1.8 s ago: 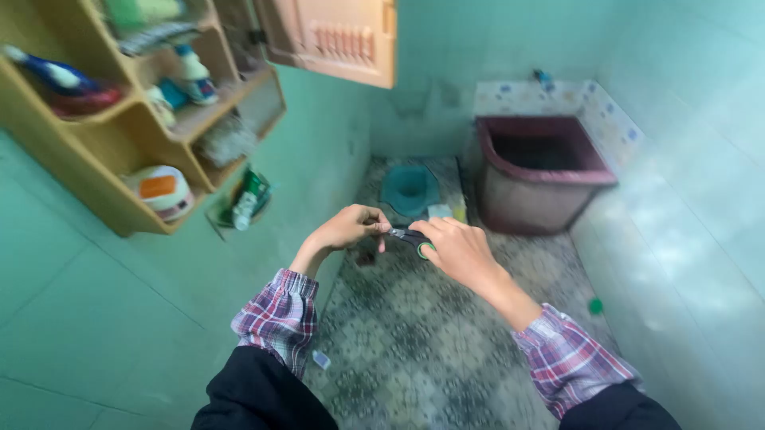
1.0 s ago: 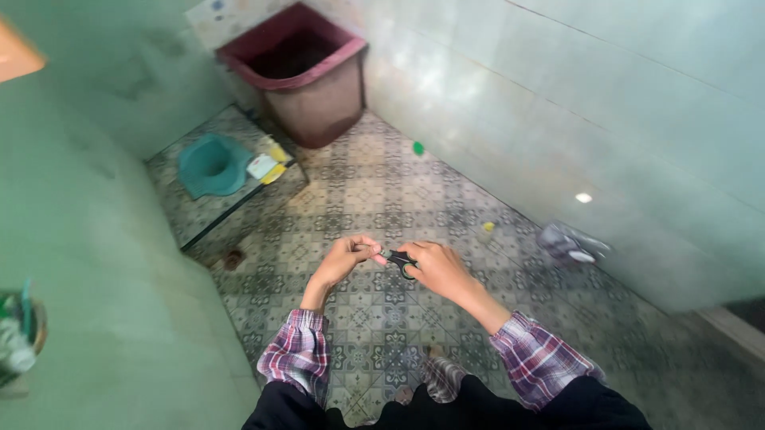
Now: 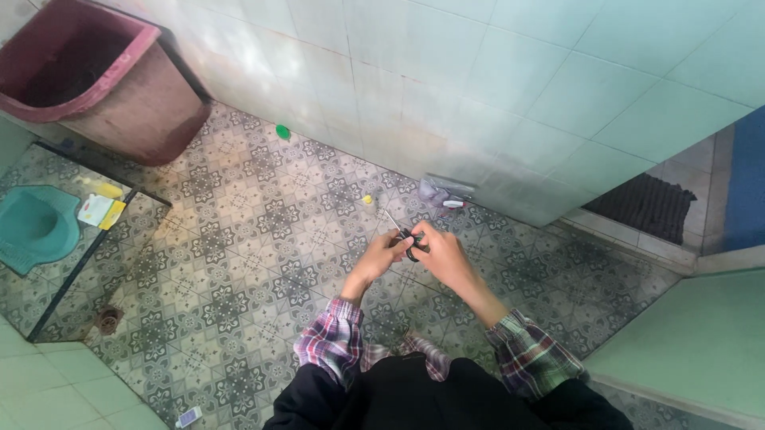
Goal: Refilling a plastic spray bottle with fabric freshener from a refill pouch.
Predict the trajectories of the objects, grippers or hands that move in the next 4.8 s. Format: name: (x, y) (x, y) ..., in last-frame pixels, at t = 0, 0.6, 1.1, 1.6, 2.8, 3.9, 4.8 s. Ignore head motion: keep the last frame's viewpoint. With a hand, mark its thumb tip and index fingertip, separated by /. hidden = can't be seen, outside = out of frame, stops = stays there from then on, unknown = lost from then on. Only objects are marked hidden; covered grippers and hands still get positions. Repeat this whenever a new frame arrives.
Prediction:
black and green scissors: (405, 235) (413, 196) (399, 161) (406, 142) (393, 150) (375, 147) (341, 193)
clear plastic bag of refill pouches: (442, 190) (442, 190) (442, 190) (441, 185) (432, 186) (415, 171) (373, 228)
left hand: (410, 239)/(409, 241) (415, 195)/(420, 193) (405, 167)/(404, 160) (413, 146)/(412, 142) (400, 152)/(398, 149) (389, 142)/(388, 150) (349, 184)/(352, 194)
right hand: (411, 248)/(416, 233) (435, 189)/(437, 181) (472, 164)/(475, 162) (466, 172)/(468, 168) (450, 173)/(451, 173) (416, 125)/(416, 122) (364, 192)/(357, 191)

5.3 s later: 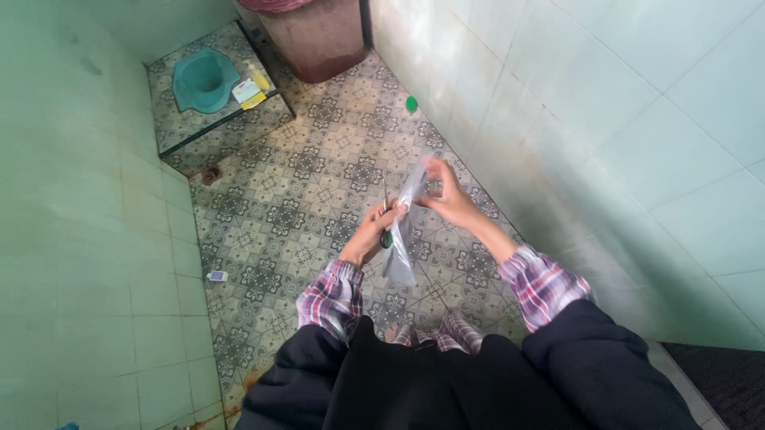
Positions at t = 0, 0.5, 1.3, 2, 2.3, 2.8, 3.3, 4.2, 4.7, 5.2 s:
black and green scissors: (386, 217) (366, 210) (369, 215) (373, 220) (379, 221) (377, 202) (360, 214) (380, 210) (399, 213) (400, 204)
clear plastic bag of refill pouches: (404, 227) (391, 243) (407, 241) (407, 242) (410, 243) (403, 232) (394, 227) (409, 236) (419, 225) (417, 220)
purple Kispray refill pouch: hidden hidden hidden hidden hidden hidden hidden hidden (425, 213) (488, 165)
left hand: (403, 209)/(405, 214) (378, 217)/(380, 225) (385, 211)/(395, 215) (390, 217)/(396, 223) (406, 227)/(394, 228) (390, 194)/(391, 204) (367, 194)/(370, 201) (391, 193)/(394, 203) (405, 187)/(404, 204) (403, 181)/(405, 200)
right hand: (417, 198)/(421, 170) (391, 203)/(384, 189) (400, 194)/(417, 204) (403, 184)/(427, 197) (401, 185)/(427, 198) (394, 182)/(407, 192) (419, 220)/(420, 178) (408, 224)/(408, 223) (432, 198)/(436, 198) (507, 134)/(497, 142)

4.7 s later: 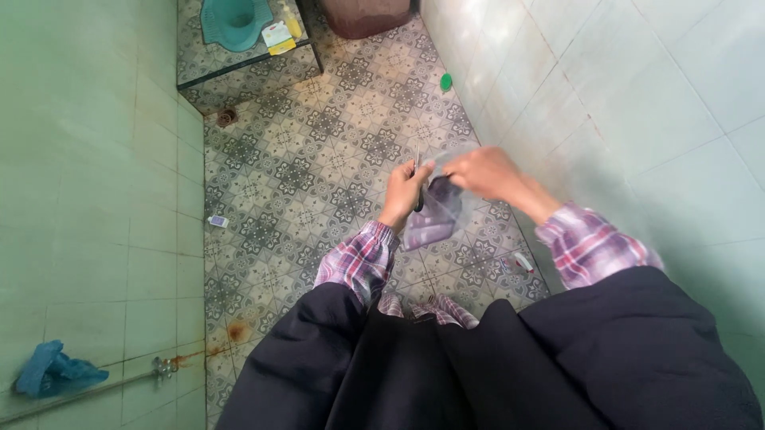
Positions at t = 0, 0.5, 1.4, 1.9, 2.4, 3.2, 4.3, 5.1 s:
black and green scissors: (418, 189) (421, 179) (490, 182) (511, 199) (521, 217) (495, 199) (521, 245) (495, 199)
clear plastic bag of refill pouches: (436, 205) (434, 200) (513, 184) (536, 197) (554, 203) (563, 214) (556, 181) (556, 181)
purple Kispray refill pouch: (443, 193) (523, 158) (560, 248) (559, 251) (581, 256) (578, 249) (536, 264) (521, 194)
white and red trigger spray head: (524, 262) (524, 262) (524, 262) (524, 262) (524, 262) (524, 262) (524, 262) (533, 234)
left hand: (430, 163)/(425, 181) (430, 156)/(427, 176) (510, 157)/(502, 173) (528, 171)/(522, 181) (536, 194)/(534, 202) (511, 192)/(510, 196) (540, 257)/(547, 233) (514, 191)/(510, 191)
right hand: (455, 179)/(459, 181) (552, 129)/(540, 135) (526, 217)/(533, 172) (545, 217)/(547, 214) (564, 224)/(562, 221) (585, 241)/(581, 238) (540, 254)/(537, 252) (532, 247)/(546, 235)

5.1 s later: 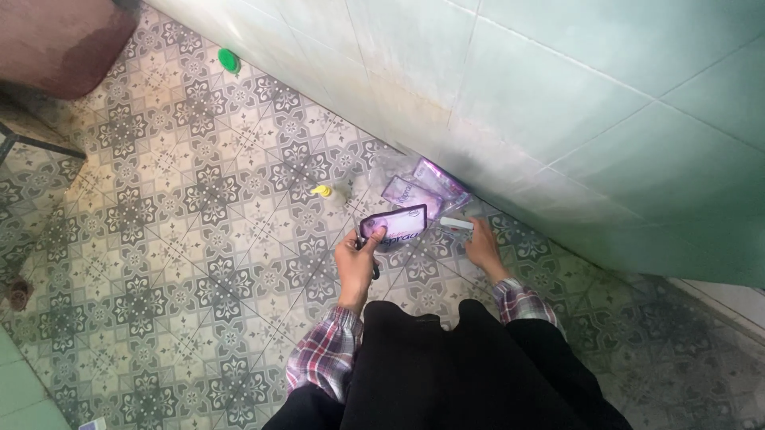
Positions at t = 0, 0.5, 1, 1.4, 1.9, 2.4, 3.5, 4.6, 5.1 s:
black and green scissors: (368, 257) (350, 248) (344, 274) (329, 329) outside outside outside outside hidden
purple Kispray refill pouch: (394, 226) (372, 215) (359, 228) (359, 277) (320, 402) outside outside outside (115, 368)
clear plastic spray bottle: (452, 236) (445, 241) (418, 234) (421, 272) (329, 341) outside outside outside (7, 348)
white and red trigger spray head: (457, 223) (450, 213) (457, 196) (479, 249) outside hidden hidden hidden outside
left hand: (382, 230)/(380, 230) (360, 218)/(359, 220) (342, 230)/(341, 239) (328, 271)/(334, 272) (284, 400)/(288, 365) outside/(254, 421) outside/(186, 425) outside (61, 359)/(72, 350)
right hand: (465, 240)/(470, 216) (458, 219)/(464, 218) (464, 198)/(468, 201) (476, 210)/(474, 207) (344, 249)/(341, 248) (128, 364)/(140, 346) outside outside outside

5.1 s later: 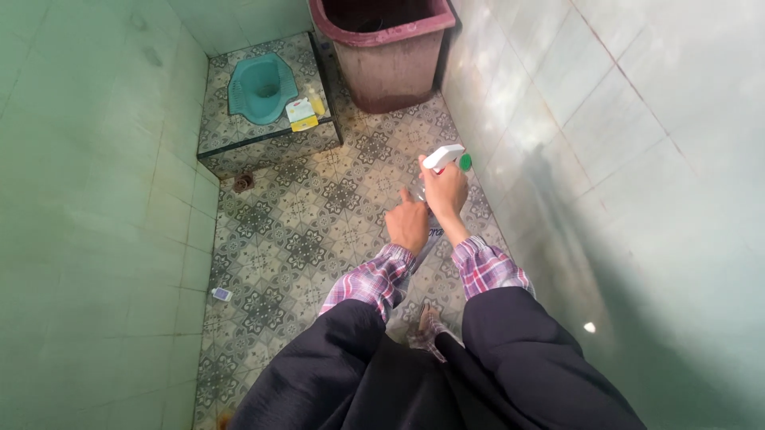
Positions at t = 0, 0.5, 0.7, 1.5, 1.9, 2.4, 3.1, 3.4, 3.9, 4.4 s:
black and green scissors: hidden hidden hidden (418, 34) (432, 0) outside outside outside outside outside
purple Kispray refill pouch: (430, 236) (431, 167) (427, 132) (428, 50) (444, 13) outside outside outside (432, 2) outside
clear plastic spray bottle: (421, 197) (425, 132) (424, 101) (417, 13) outside outside outside outside outside outside
white and red trigger spray head: (442, 158) (441, 93) (439, 59) outside outside outside outside outside outside outside
left hand: (418, 215)/(420, 215) (418, 153)/(417, 151) (421, 120)/(414, 119) (425, 38)/(420, 31) (438, 2)/outside outside outside outside outside outside
right hand: (420, 157)/(425, 172) (424, 101)/(428, 111) (421, 68)/(431, 66) outside outside outside outside outside outside outside

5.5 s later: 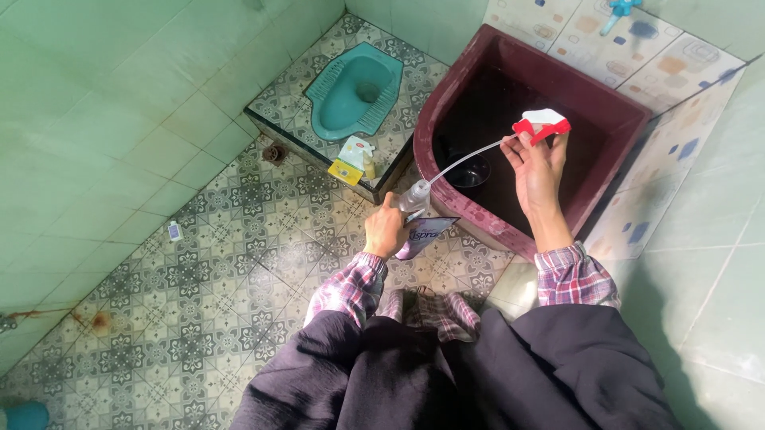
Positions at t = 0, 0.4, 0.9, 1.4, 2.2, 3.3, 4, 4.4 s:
black and green scissors: (412, 216) (415, 219) (417, 211) (415, 208) (413, 208) (387, 217) (368, 225) (367, 226)
purple Kispray refill pouch: (423, 235) (427, 234) (434, 219) (433, 215) (432, 215) (406, 217) (392, 220) (390, 220)
clear plastic spray bottle: (414, 199) (415, 201) (416, 193) (411, 192) (412, 193) (438, 174) stops
white and red trigger spray head: (541, 124) (568, 153) (497, 207) (490, 214) (492, 213) (473, 225) stops
left hand: (420, 224)/(400, 225) (420, 224)/(407, 222) (426, 214)/(416, 210) (423, 209)/(414, 205) (422, 210)/(413, 208) (394, 219)/(389, 214) (380, 223)/(372, 222) (378, 223)/(372, 219)
right hand: (524, 134)/(541, 119) (558, 162)/(583, 141) (499, 217)/(511, 191) (495, 225)/(504, 200) (497, 233)/(506, 195) (435, 174)/(444, 157) (431, 188)/(439, 165) (435, 185)/(442, 165)

